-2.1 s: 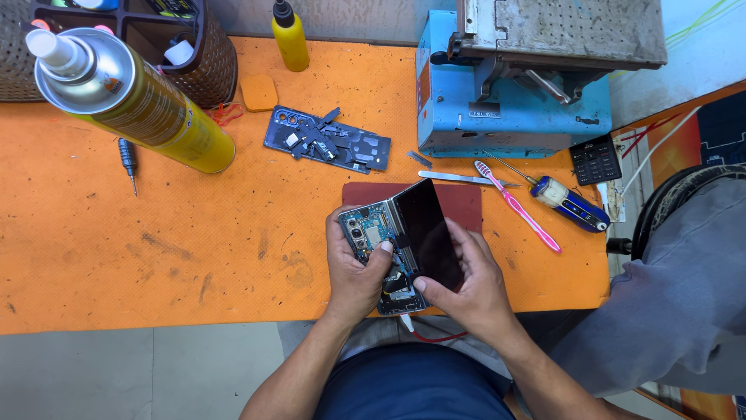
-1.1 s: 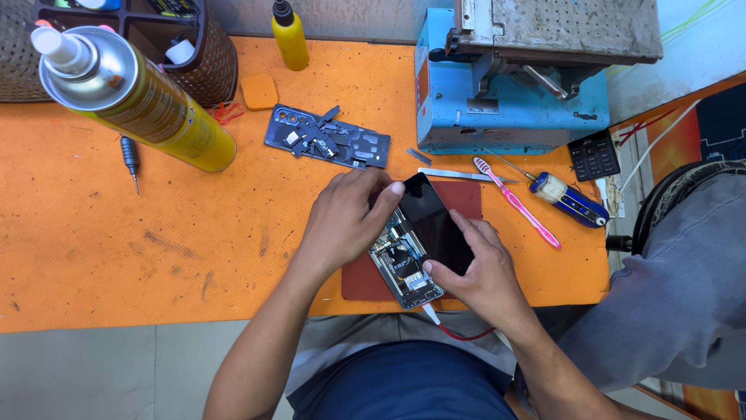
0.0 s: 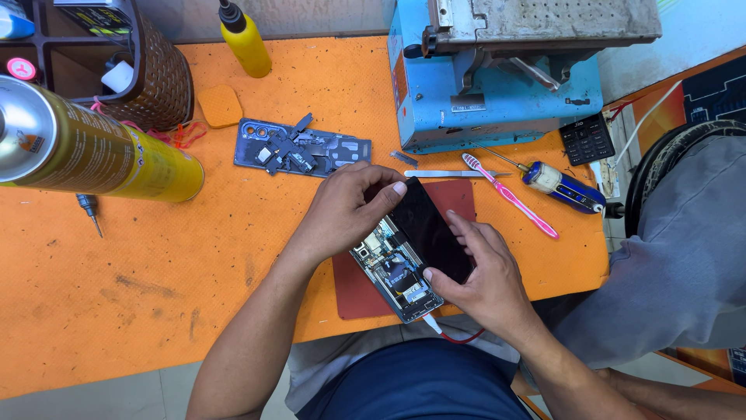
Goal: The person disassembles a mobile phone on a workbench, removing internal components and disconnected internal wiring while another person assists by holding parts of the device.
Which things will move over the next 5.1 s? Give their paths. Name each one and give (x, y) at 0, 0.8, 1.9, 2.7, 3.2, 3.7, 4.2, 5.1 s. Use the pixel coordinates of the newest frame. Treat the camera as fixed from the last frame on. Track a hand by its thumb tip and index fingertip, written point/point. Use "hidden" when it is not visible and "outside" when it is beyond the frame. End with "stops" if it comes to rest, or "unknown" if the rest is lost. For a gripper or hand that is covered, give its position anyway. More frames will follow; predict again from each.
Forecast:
opened foldable phone with exposed circuit boards: (404, 257) (402, 251) (410, 255) (413, 259) (412, 264) (422, 263) (426, 264) (409, 254)
phone display panel, black front and copper back: (431, 231) (440, 217) (441, 221) (442, 227) (448, 244) (454, 243) (458, 239) (441, 218)
left hand: (403, 187)/(397, 182) (397, 175)/(402, 153) (396, 221)/(393, 216) (434, 186)/(437, 158) (448, 230)/(438, 192) (444, 216)/(431, 190) (439, 207)/(425, 186) (392, 207)/(391, 198)
right hand: (429, 274)/(451, 212) (442, 261)/(465, 196) (444, 267)/(468, 208) (434, 272)/(467, 207) (432, 268)/(463, 201) (445, 338)/(456, 319) (432, 323)/(439, 308) (440, 257)/(481, 198)

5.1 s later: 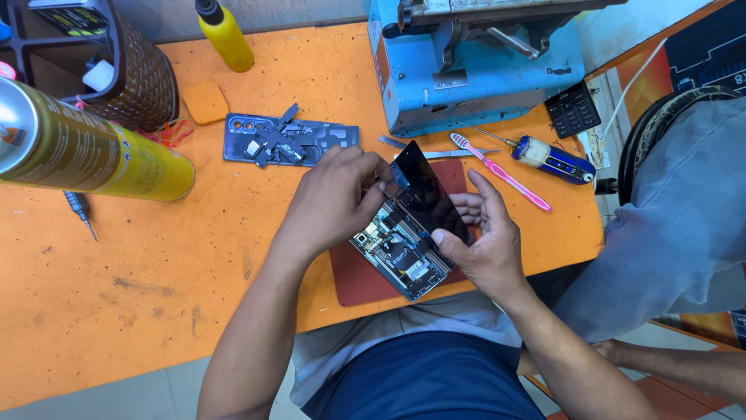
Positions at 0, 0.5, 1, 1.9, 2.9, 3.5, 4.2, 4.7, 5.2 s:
phone display panel, black front and copper back: (434, 196) (447, 189) (454, 183) stops
left hand: (382, 187)/(381, 179) (391, 192)/(395, 190) (393, 195)/(404, 183) (412, 179)/(417, 172) (397, 182)/(403, 188) (405, 179)/(399, 179) (407, 182)/(407, 177) (405, 181)/(402, 178) (399, 184)/(404, 177)
right hand: (435, 235)/(472, 173) (448, 230)/(481, 170) (458, 228)/(486, 171) stops

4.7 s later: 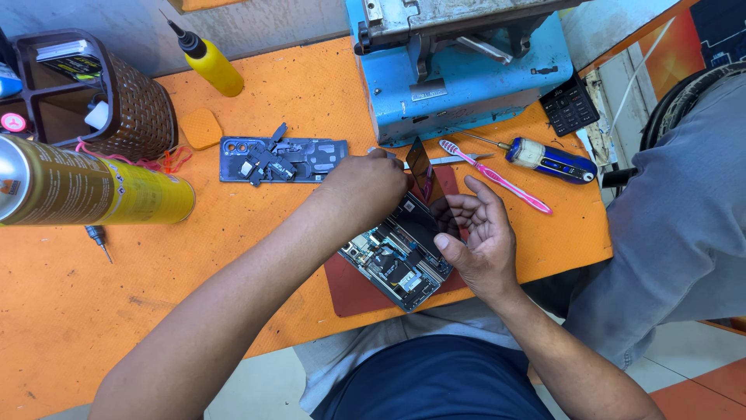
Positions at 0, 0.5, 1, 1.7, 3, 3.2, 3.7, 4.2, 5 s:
opened foldable phone with exposed circuit boards: (397, 244) (396, 244) (398, 246) (374, 252) (395, 249) (392, 253) (407, 254) (396, 256) (390, 266)
phone display panel, black front and copper back: (431, 190) (430, 190) (429, 191) (417, 229) (243, 285) stops
small black flex cable: hidden hidden hidden hidden (381, 241) (381, 241) (381, 241) (404, 244) (393, 248)
left hand: (388, 193)/(386, 190) (383, 197)/(389, 188) (389, 192)/(386, 192) (339, 247)/(346, 220) (364, 205)/(352, 226) (371, 211)/(367, 228) (350, 215)/(378, 206) (351, 245)/(393, 238) (358, 262)/(393, 245)
right hand: (440, 237)/(469, 179) (441, 238)/(468, 178) (439, 239)/(466, 179) (466, 254)/(422, 228) (442, 284)/(439, 231) (446, 261)/(443, 219) (458, 231)/(442, 222) (421, 256)/(420, 235) (407, 259)/(399, 237)

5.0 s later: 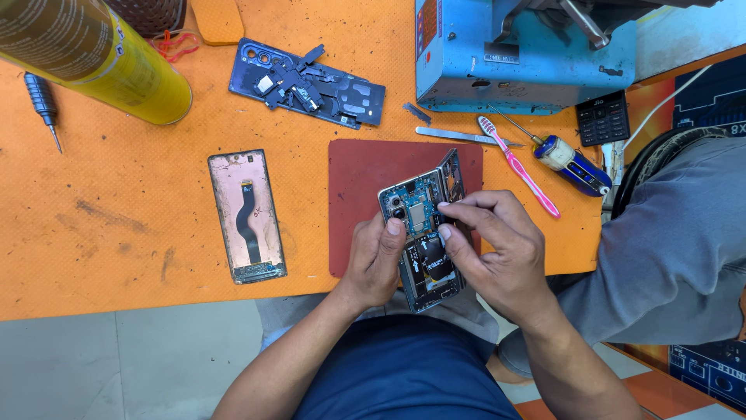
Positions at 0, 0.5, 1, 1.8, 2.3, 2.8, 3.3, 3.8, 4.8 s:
small black flex cable: (443, 215) (442, 214) (437, 212) (440, 216) (434, 213) (431, 206) stops
right hand: (444, 230)/(445, 205) (442, 226)/(446, 204) (442, 223)/(443, 199) (443, 225)/(444, 210) (441, 223)/(440, 206) (440, 217)/(434, 204) (437, 214)/(433, 202) (437, 213)/(435, 202) (443, 216)/(433, 201)

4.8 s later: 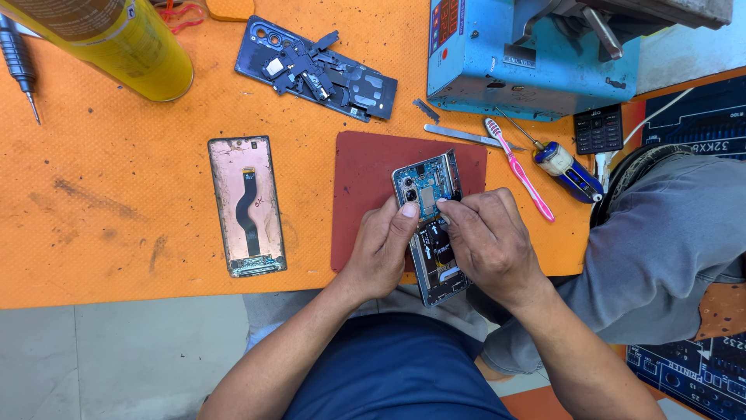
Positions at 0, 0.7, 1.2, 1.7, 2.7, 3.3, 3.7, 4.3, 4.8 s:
opened foldable phone with exposed circuit boards: (431, 229) (433, 228) (426, 219) (423, 225) (426, 226) (429, 227) (430, 225) (415, 227) (418, 245)
small black flex cable: (444, 203) (458, 208) (465, 214) (447, 213) (443, 211) (445, 210) (453, 209) (408, 201) (190, 146)
left hand: (410, 206)/(435, 210) (406, 203)/(433, 210) (376, 188)/(410, 191) (376, 191)/(410, 192) (386, 193)/(420, 196) (390, 194)/(420, 202) (390, 193)/(419, 202) (385, 198)/(407, 197) (398, 208)/(397, 178)
right hand: (450, 217)/(443, 200) (465, 218)/(465, 203) (492, 230)/(505, 193) (463, 222)/(468, 207) (459, 219)/(466, 203) (459, 219)/(466, 203) (472, 218)/(476, 197) (431, 217)/(416, 182) (329, 173)/(320, 147)

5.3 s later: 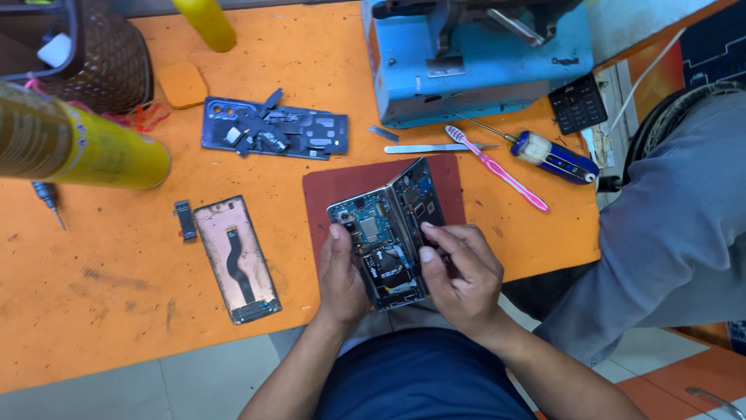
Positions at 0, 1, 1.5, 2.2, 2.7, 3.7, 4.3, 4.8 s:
opened foldable phone with exposed circuit boards: (388, 237) (394, 243) (399, 248) (399, 252) (417, 255) (404, 250) stops
left hand: (335, 226)/(382, 217) (331, 232)/(374, 221) (332, 234)/(378, 226) (336, 234)/(382, 226) (355, 234)/(395, 231) (341, 238)/(383, 231) stops
right hand: (426, 251)/(428, 228) (426, 241)/(445, 191) (426, 249)/(439, 197) (433, 255)/(445, 199) (431, 247)/(442, 199) (431, 245)/(435, 198) (430, 244)/(432, 205) (430, 243)/(430, 202)

